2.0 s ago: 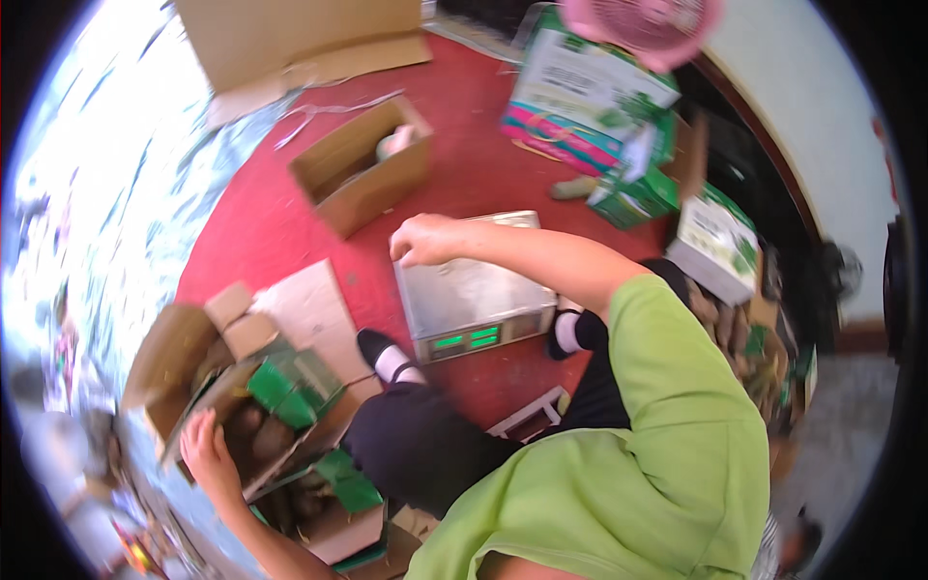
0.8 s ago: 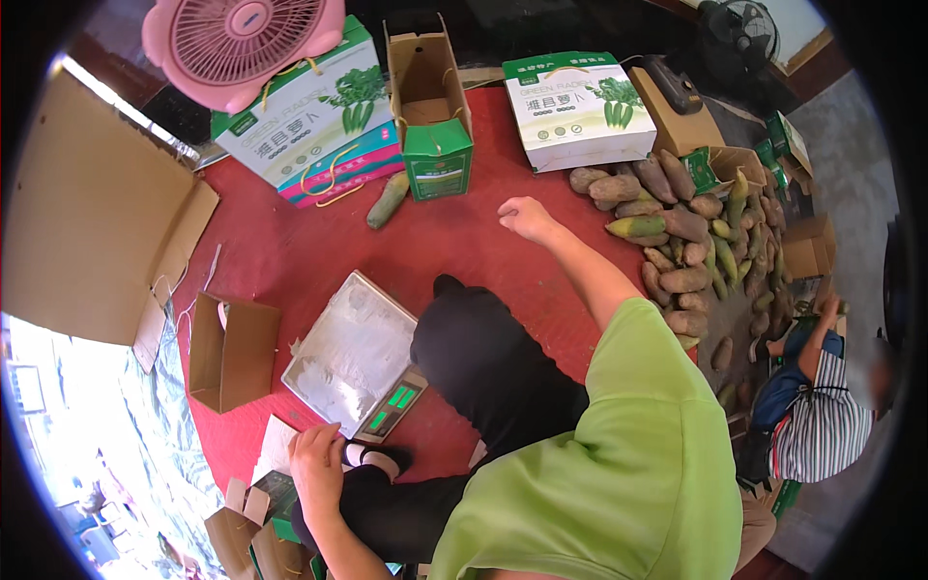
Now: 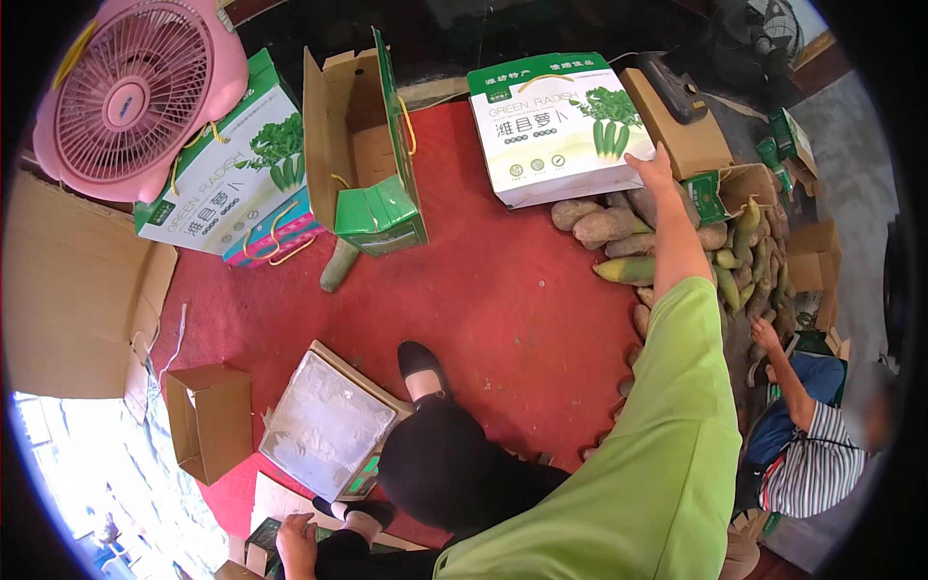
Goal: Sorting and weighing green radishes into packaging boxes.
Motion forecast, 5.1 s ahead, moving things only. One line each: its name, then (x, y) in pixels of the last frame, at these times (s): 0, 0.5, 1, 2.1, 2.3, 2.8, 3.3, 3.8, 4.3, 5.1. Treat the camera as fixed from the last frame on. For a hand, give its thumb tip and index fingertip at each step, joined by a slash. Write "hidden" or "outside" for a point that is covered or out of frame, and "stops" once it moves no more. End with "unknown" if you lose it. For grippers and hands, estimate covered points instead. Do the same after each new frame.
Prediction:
green and white radish gift box with yellow handles: (560, 128) (509, 148) (506, 162) (579, 221) (622, 235) (248, 260) (222, 435) (265, 460) (268, 465) (275, 465)
left hand: (315, 527)/(311, 517) (316, 528)/(313, 517) (314, 527)/(311, 518) (317, 531)/(312, 522) (315, 534)/(310, 525) (287, 547)/(272, 535) (250, 566)/outside (284, 557)/(281, 556) (290, 552)/(282, 542) (284, 554)/(278, 546)
right hand: (625, 153)/(658, 140) (531, 237)/(559, 209) (547, 227)/(548, 221) (636, 182)/(626, 177) (741, 221)/(720, 206) (351, 492)/(255, 418) (304, 430)/(282, 440) (345, 394)/(321, 392) (414, 385)/(403, 369) (533, 318)/(530, 305)

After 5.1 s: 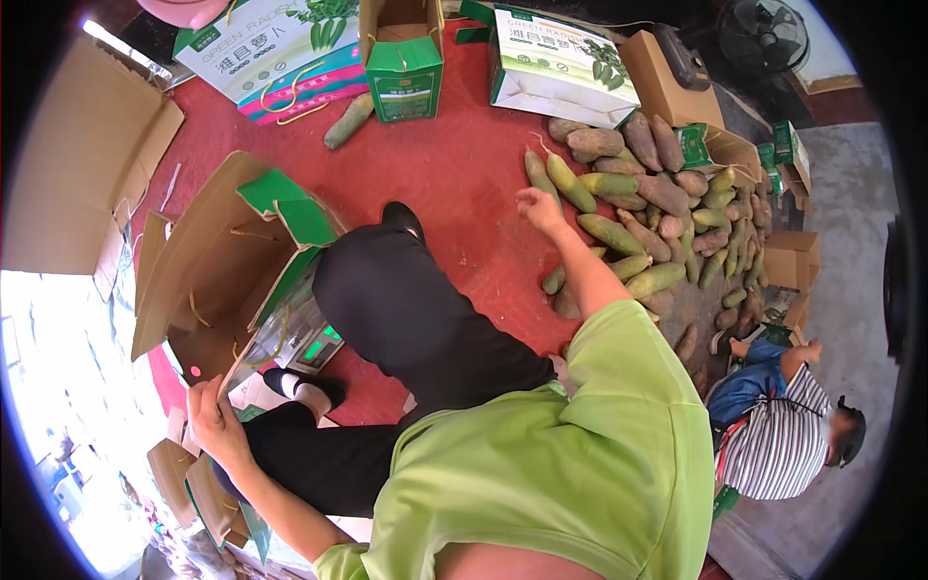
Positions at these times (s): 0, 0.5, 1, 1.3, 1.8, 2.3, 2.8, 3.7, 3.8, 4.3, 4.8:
green and white radish gift box with yellow handles: (239, 283) (254, 282) (259, 298) (262, 289) (260, 305) (274, 288) (272, 280) (274, 274) (274, 269) (265, 280) (256, 301)
white and green radish gift box: (563, 67) (563, 67) (532, 53) (547, 58) (550, 63) (550, 63) (550, 63) (529, 64) (530, 61) (531, 57) (536, 67)
stout brown radish: (566, 130) (566, 130) (566, 130) (566, 130) (564, 135) (562, 138) (540, 167) (520, 182) stops
left hand: (221, 393)/(217, 379) (224, 412)/(218, 387) (220, 411)/(214, 388) (214, 406)/(210, 393) (210, 415)/(204, 405) (212, 381)/(206, 381) (213, 387)/(211, 385) (213, 373)/(214, 381) (215, 370)/(216, 380) (203, 395)/(199, 390) unknown
right hand: (517, 208)/(515, 197) (536, 120)/(558, 103) (503, 77)/(537, 65) (501, 102)/(527, 77) (539, 133)/(541, 132) (562, 134)/(560, 126) (544, 178)/(543, 155) (460, 94)/(471, 75) (489, 90)/(502, 73) (578, 91)/(583, 94) (593, 94)/(587, 95)

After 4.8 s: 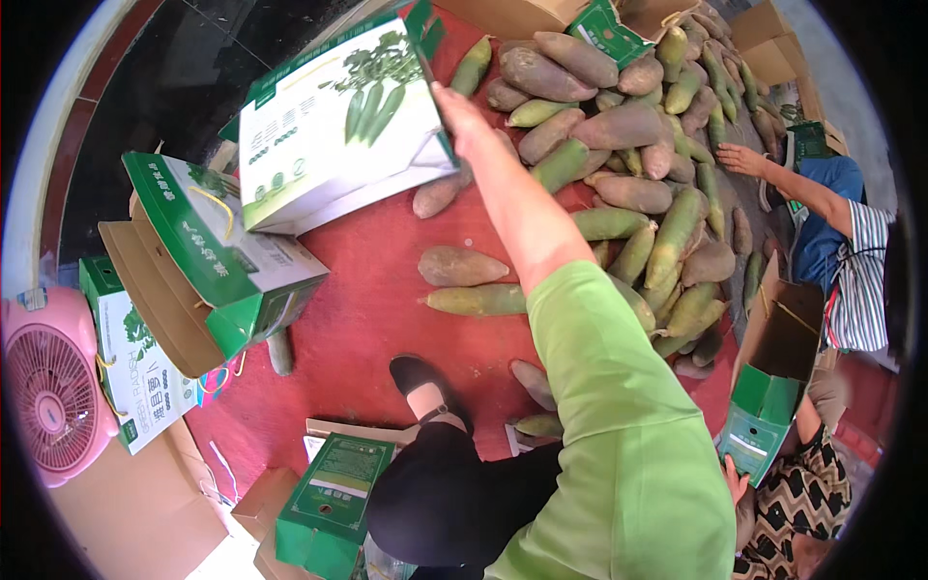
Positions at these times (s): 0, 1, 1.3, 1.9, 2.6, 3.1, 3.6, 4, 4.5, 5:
green and white radish gift box with yellow handles: (352, 523) (364, 529) (348, 525) (333, 535) (327, 576) outside outside outside (347, 576) (345, 572)
white and green radish gift box: (345, 128) (369, 114) (363, 143) stops
green radish with a thin root tail: (459, 258) (459, 258) (459, 258) (533, 297) (525, 389) outside outside (355, 553) hidden hidden
tapered pinkish-brown radish: (441, 191) (441, 191) (447, 210) (479, 240) stops
right hand: (431, 85)/(428, 86) (419, 104)/(419, 84) (469, 170)/(461, 166) (544, 323)/(532, 317) (533, 369)/(519, 361) outside outside (332, 556)/(317, 550) (290, 502)/(259, 476) (553, 319)/(540, 315)

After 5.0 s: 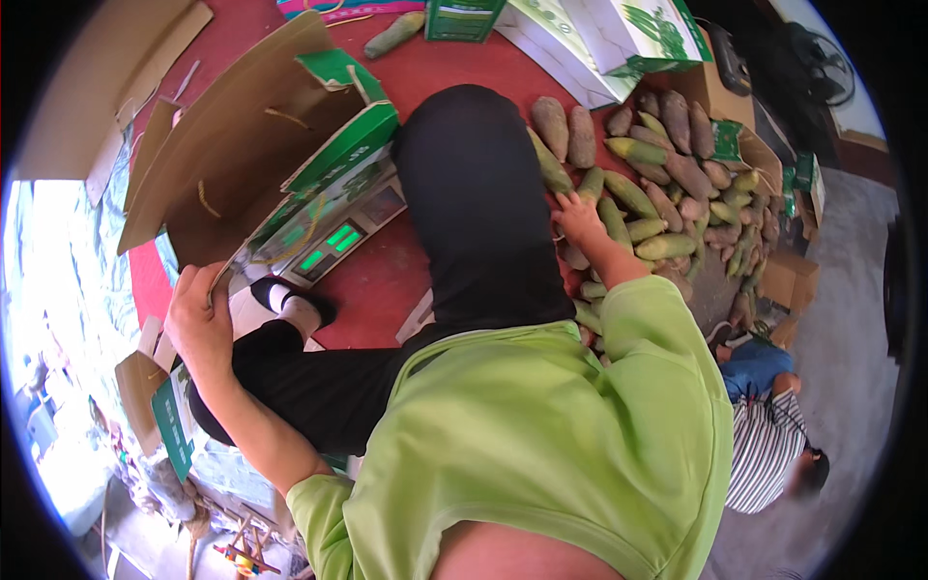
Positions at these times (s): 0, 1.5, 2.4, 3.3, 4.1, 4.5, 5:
green and white radish gift box with yellow handles: (264, 167) (253, 192) (262, 174) (268, 162) (257, 165) (249, 176) (247, 181)
long green radish: (550, 164) (288, 77) hidden hidden (329, 187) (329, 187) hidden
left hand: (218, 282)/(220, 266) (234, 283)/(233, 273) (225, 278)/(226, 265) (225, 283)/(223, 271) (230, 288)/(229, 269) (234, 277)/(234, 270) (233, 271)/(234, 264)
right hand: (566, 224)/(558, 216) outside (439, 35)/(424, 28) (488, 172)/(502, 138) (522, 169)/(527, 139) (532, 142)/(540, 115) unknown

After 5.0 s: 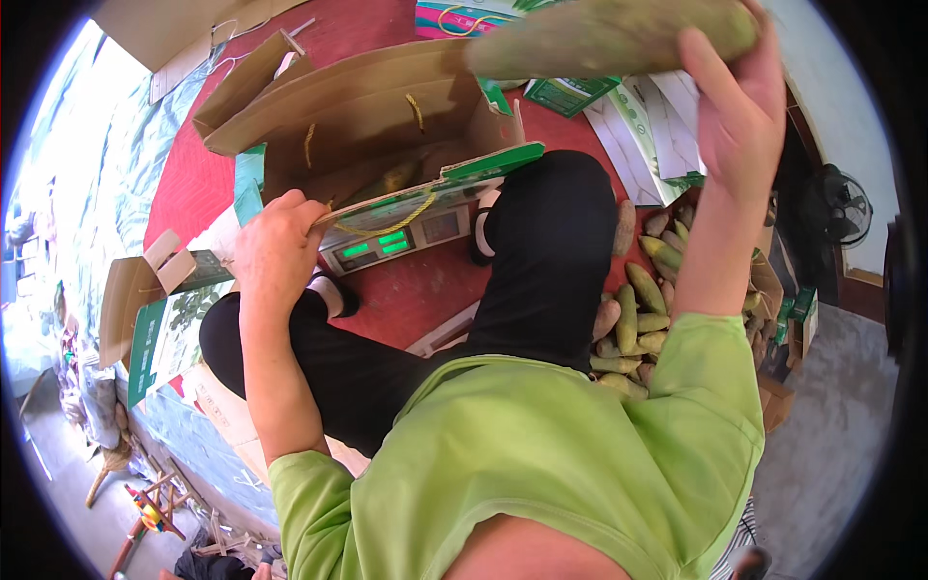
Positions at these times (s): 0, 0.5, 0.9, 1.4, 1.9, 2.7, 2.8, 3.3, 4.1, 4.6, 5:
green and white radish gift box with yellow handles: (370, 148) (356, 139) (375, 153) (383, 146) (382, 142) (369, 146) (365, 147) (347, 154) (386, 134) stops
large dark green radish: (609, 39) hidden hidden hidden hidden (403, 177) stops
reddish-brown radish: (605, 319) (605, 319) (605, 319) (605, 319) (589, 320) (648, 124) (629, 84) (345, 163) stops
plump yellow-green radish: (621, 284) (621, 284) (621, 284) (621, 284) (621, 284) (621, 284) (621, 284) (621, 284) (621, 284) (572, 273) (570, 252)
right hand: (689, 29)/outside (381, 183)/(349, 163) (441, 91)/(410, 60) (595, 260)/(606, 244) (587, 310)/(591, 302) (678, 150)/(697, 115) (679, 111)/(695, 62) (350, 146)/(344, 120) (587, 181)/(591, 171) (563, 296)/(568, 294) (554, 293)/(565, 295)

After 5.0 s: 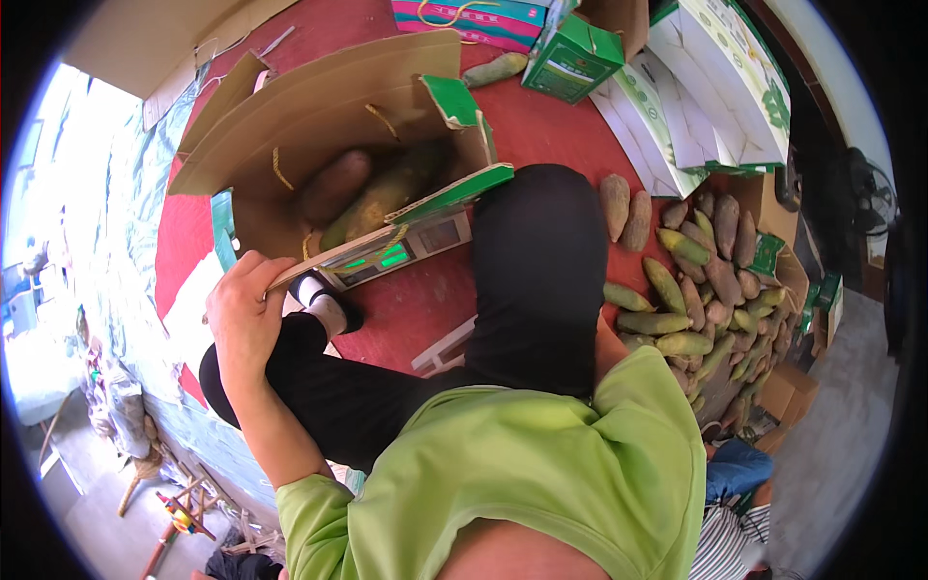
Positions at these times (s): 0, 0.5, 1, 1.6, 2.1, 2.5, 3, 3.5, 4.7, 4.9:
green and white radish gift box with yellow handles: (345, 162) (325, 174) (327, 179) (326, 178) (349, 163) (350, 158) (355, 163) (349, 161) (336, 168) (330, 186)
plump yellow-green radish: (582, 254) (565, 208) (495, 72) (337, 217) stops
stout brown radish: (613, 206) (613, 206) (613, 206) (613, 206) (613, 206) (613, 206) (616, 189) (573, 190) (501, 40) (287, 145)
right hand: (572, 290)/(584, 292) (606, 243)/(603, 249) (566, 109)/(552, 62) (366, 180)/(348, 147) (594, 184)/(595, 172) (579, 208)/(588, 196) (580, 219)/(611, 193) (563, 218)/(592, 195) (528, 56)/outside (354, 148)/(334, 56)

